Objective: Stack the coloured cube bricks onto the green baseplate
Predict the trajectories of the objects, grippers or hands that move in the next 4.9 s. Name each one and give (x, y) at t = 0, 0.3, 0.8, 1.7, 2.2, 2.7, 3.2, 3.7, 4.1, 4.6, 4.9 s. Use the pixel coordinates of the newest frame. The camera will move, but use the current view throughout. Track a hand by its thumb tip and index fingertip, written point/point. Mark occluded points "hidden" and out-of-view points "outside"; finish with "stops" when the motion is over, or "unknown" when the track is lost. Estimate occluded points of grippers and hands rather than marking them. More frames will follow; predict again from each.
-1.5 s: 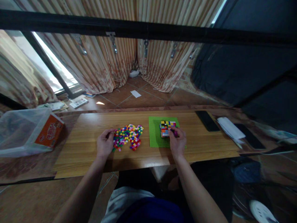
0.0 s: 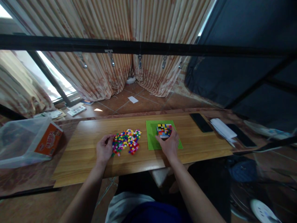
green baseplate with brick structure: (163, 134) (164, 139) (162, 141) stops
small red brick: hidden hidden hidden hidden hidden (139, 147) (164, 137) (164, 136) (166, 137) (166, 137) hidden
right hand: (158, 136)/(172, 127) (159, 140)/(173, 130) (144, 151)/(139, 148) (139, 149)/(137, 150) (140, 149)/(137, 149) (140, 148)/(138, 149) (165, 139)/(163, 138) (166, 137)/(164, 137) (168, 137)/(168, 133) (167, 137)/(170, 132) (170, 139)/(172, 133)

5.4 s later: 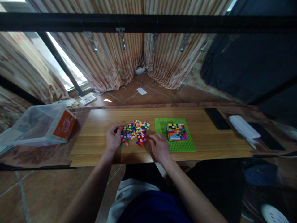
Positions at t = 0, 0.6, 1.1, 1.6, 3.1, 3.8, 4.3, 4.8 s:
small red brick: (148, 137) (150, 136) (170, 137) (176, 133) (175, 131) (175, 132) hidden hidden
right hand: (151, 140)/(147, 138) (152, 138)/(148, 137) (171, 141)/(168, 137) (178, 135)/(175, 133) (176, 132)/(175, 130) (177, 132)/(177, 130) (174, 137)/(186, 128) (172, 136)/(183, 123)

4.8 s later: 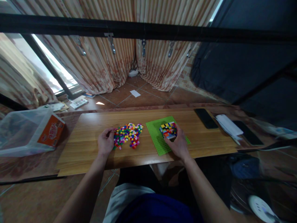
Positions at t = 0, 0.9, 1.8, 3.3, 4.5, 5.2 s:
green baseplate with brick structure: (165, 134) (164, 139) (160, 137) stops
small red brick: hidden hidden hidden (151, 140) (165, 134) (165, 134)
right hand: (165, 137)/(175, 124) (170, 144)/(168, 125) (149, 143)/(145, 140) (152, 141)/(148, 140) (167, 134)/(165, 132) (166, 133)/(167, 132)

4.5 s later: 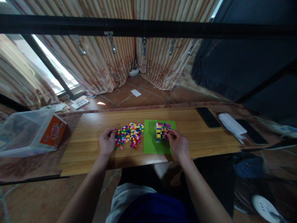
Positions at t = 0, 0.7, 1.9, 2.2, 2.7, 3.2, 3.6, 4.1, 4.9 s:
small red brick: hidden hidden hidden (133, 149) (133, 147) (152, 143) (171, 135) (166, 134) (170, 132)
right hand: (169, 134)/(167, 131) (168, 132)/(168, 131) (158, 140)/(155, 139) (135, 151)/(136, 150) (135, 146)/(134, 146) (154, 145)/(150, 143) (173, 136)/(170, 135) (168, 133)/(168, 132) (172, 134)/(171, 132)

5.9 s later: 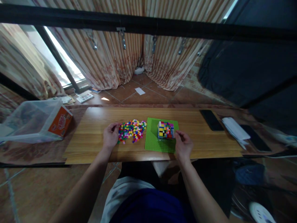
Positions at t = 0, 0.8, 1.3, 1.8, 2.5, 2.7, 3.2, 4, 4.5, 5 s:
small red brick: hidden (132, 142) (143, 142) (167, 133) (165, 132) (166, 132) (166, 132) hidden hidden hidden
right hand: (175, 133)/(175, 132) (133, 143)/(130, 145) (144, 144)/(140, 144) (169, 134)/(167, 134) (167, 134)/(164, 133) (168, 134)/(165, 132) (167, 133)/(167, 131) (155, 144)/(153, 142) (139, 142)/(136, 142) (137, 141)/(135, 143)

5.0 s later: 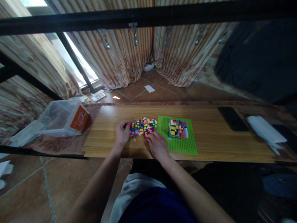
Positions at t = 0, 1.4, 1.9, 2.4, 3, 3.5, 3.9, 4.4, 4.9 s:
small red brick: (146, 137) (179, 130) (180, 130) (180, 130) hidden hidden hidden hidden hidden
small red brick: hidden hidden hidden hidden hidden (145, 138) (147, 137) (177, 138) (181, 132)
right hand: (148, 139)/(146, 140) (182, 132)/(177, 132) (182, 132)/(180, 128) (181, 131)/(181, 128) (179, 136)/(177, 134) (144, 140)/(146, 139) (149, 139)/(147, 141) (178, 139)/(175, 137) (183, 133)/(181, 132)

